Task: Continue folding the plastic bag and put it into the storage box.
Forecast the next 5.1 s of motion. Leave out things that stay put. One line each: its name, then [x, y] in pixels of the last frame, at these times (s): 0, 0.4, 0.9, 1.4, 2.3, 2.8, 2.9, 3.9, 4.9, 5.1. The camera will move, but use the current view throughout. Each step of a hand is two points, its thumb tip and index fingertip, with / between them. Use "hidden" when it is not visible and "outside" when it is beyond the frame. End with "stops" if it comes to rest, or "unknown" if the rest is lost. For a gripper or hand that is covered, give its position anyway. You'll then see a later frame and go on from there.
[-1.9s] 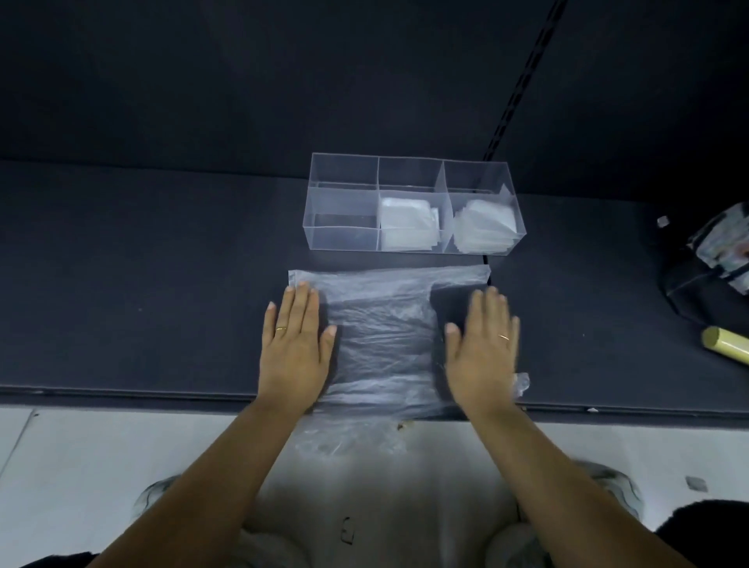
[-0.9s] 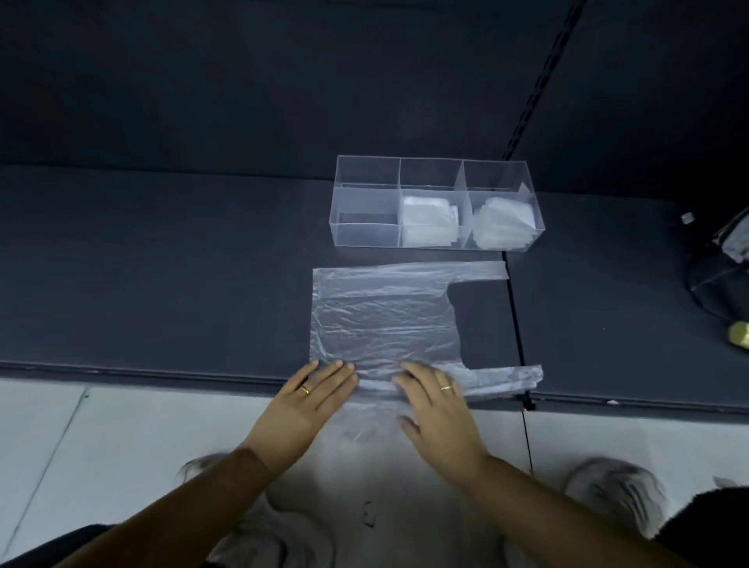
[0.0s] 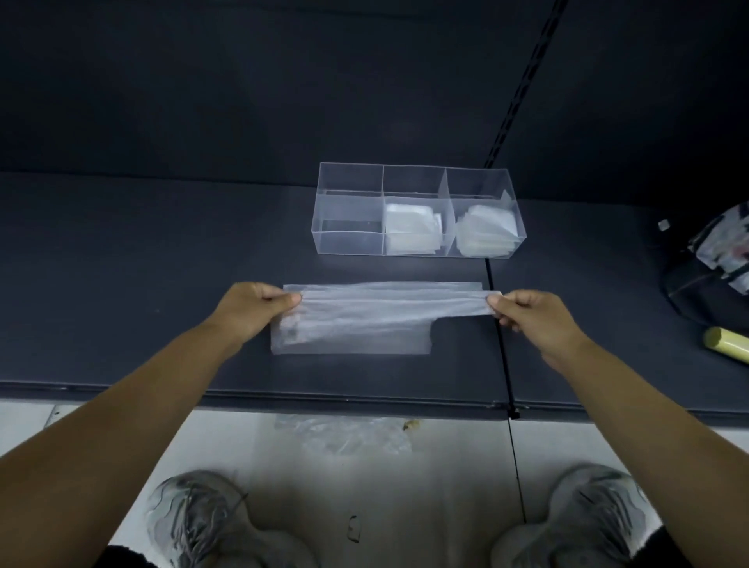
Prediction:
translucent plastic bag: [374, 314] [375, 312] [380, 307] [365, 315] [387, 334] [379, 331] [376, 329] [396, 327] [402, 332] [384, 331]
left hand: [300, 297]/[296, 302] [308, 288]/[311, 273] [347, 332]/[336, 287] [318, 321]/[283, 280] [368, 390]/[378, 366] [317, 333]/[317, 343] [309, 326]/[309, 344] [390, 350]/[361, 311] [429, 331]/[447, 335] [402, 326]/[422, 325]
right hand: [488, 297]/[489, 314] [473, 283]/[475, 300] [327, 311]/[332, 281] [446, 297]/[466, 265] [402, 404]/[400, 337] [432, 322]/[432, 334] [429, 318]/[430, 330] [488, 305]/[488, 310] [456, 374]/[426, 335] [427, 373]/[422, 351]

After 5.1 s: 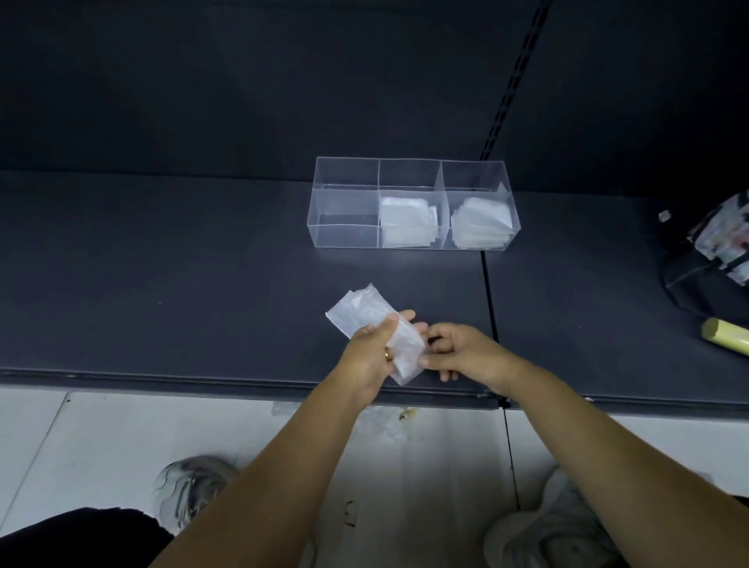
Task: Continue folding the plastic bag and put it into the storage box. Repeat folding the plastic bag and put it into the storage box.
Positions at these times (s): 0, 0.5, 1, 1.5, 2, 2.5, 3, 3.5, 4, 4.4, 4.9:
translucent plastic bag: [377, 322] [387, 345] [385, 343] [377, 333] [377, 331] [382, 316] [493, 207] [483, 216] [477, 218] [483, 215] [483, 215]
translucent plastic bag: [380, 424] [380, 424] [380, 424] [380, 424] [380, 424] [380, 424] [380, 424] [380, 424] [380, 424] [380, 424] [290, 454]
left hand: [394, 316]/[415, 316] [330, 300]/[333, 294] [398, 377]/[409, 350] [358, 319]/[367, 321] [373, 345]/[362, 305] [398, 310]/[362, 277] [416, 202]/[422, 197] [435, 248]/[420, 211] [364, 302]/[341, 278] [319, 353]/[291, 315] [321, 352]/[296, 314]
right hand: [419, 362]/[414, 342] [422, 366]/[427, 355] [417, 350]/[417, 347] [392, 339]/[395, 330] [385, 335]/[393, 326] [391, 313]/[398, 299] [507, 202]/[514, 204] [490, 210]/[496, 211] [472, 221]/[490, 212] [325, 463]/[339, 433] [326, 429]/[322, 430]

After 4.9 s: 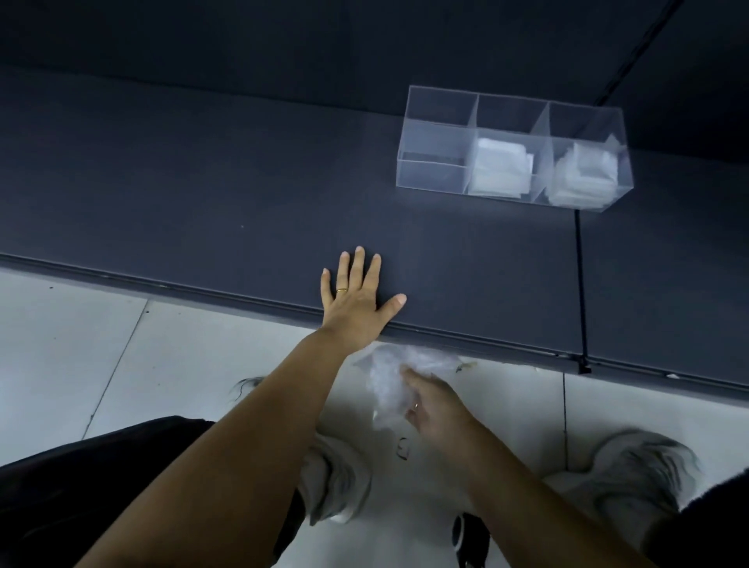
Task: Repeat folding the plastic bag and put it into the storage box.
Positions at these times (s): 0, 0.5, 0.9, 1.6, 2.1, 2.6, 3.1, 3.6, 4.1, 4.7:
translucent plastic bag: [396, 381] [526, 291] [544, 314] [552, 352] [581, 328] [593, 336] [548, 365] [524, 372] [475, 293] [436, 281]
left hand: [399, 294]/[374, 254] [483, 252]/[476, 260] [498, 241]/[458, 297] [520, 239]/[460, 304] [551, 382]/[498, 341] [558, 337]/[523, 243] [463, 242]/[472, 265] [472, 239]/[436, 210] [452, 213]/[449, 230] [401, 206]/[403, 220]
right hand: [396, 368]/[390, 369] [571, 278]/[549, 307] [688, 284]/[694, 200] [597, 292]/[600, 249] [685, 274]/[674, 286] [718, 283]/[688, 297] [684, 311]/[679, 317] [611, 239]/[606, 255] [560, 286]/[537, 262] [530, 308]/[536, 311]

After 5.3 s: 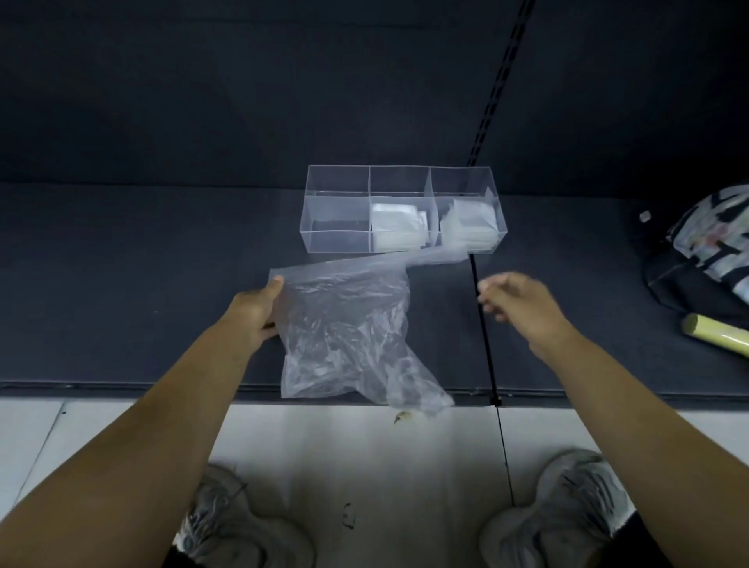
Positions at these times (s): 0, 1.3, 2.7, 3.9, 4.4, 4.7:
translucent plastic bag: [349, 328] [382, 339] [374, 336] [364, 308] [370, 307] [386, 301]
left hand: [283, 276]/[285, 289] [319, 390]/[318, 405] [301, 406]/[331, 390] [289, 277]/[283, 276] [342, 320]/[328, 281] [341, 321]/[326, 280]
right hand: [481, 286]/[479, 289] [539, 380]/[537, 370] [398, 427]/[394, 390] [469, 282]/[476, 294] [479, 283]/[486, 280] [335, 300]/[337, 273]

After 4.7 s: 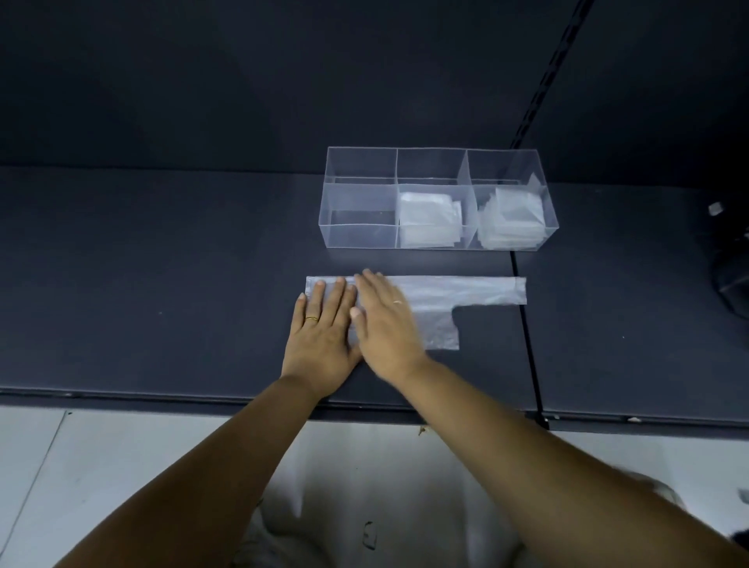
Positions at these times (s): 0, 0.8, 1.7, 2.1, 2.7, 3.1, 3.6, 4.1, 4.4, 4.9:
translucent plastic bag: [415, 307] [402, 312] [419, 347] [413, 341] [417, 338] [429, 337] [429, 336] [431, 341] [439, 361] [437, 372]
left hand: [365, 329]/[347, 281] [403, 357]/[394, 309] [384, 365]/[394, 364] [312, 336]/[323, 343] [413, 377]/[386, 322] [400, 377]/[378, 325] [410, 376]/[383, 321] [410, 380]/[385, 323] [425, 403]/[406, 328] [527, 370]/[525, 361]
right hand: [358, 305]/[360, 274] [452, 350]/[454, 348] [463, 358]/[466, 365] [468, 331]/[468, 336] [454, 317]/[464, 328] [364, 356]/[369, 315] [537, 326]/[547, 302] [537, 338]/[540, 344] [548, 396]/[543, 396] [545, 316]/[520, 319]

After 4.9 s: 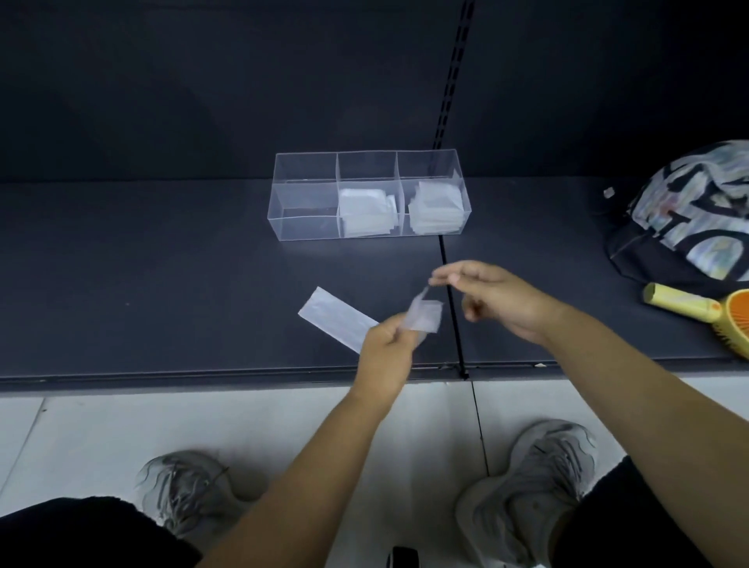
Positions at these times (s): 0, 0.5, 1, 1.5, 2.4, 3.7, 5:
translucent plastic bag: [365, 329] [370, 339] [364, 330] [367, 322] [364, 325] [405, 227] [432, 201]
left hand: [433, 319]/[435, 315] [358, 306]/[371, 308] [404, 371]/[393, 331] [368, 324]/[377, 341] [363, 336]/[352, 296] [384, 215]/[385, 205] [389, 240]/[371, 196]
right hand: [448, 277]/[432, 282] [404, 354]/[404, 350] [406, 355]/[408, 349] [397, 325]/[397, 302] [371, 322]/[378, 320] [417, 218]/[425, 219] [437, 198]/[443, 188]

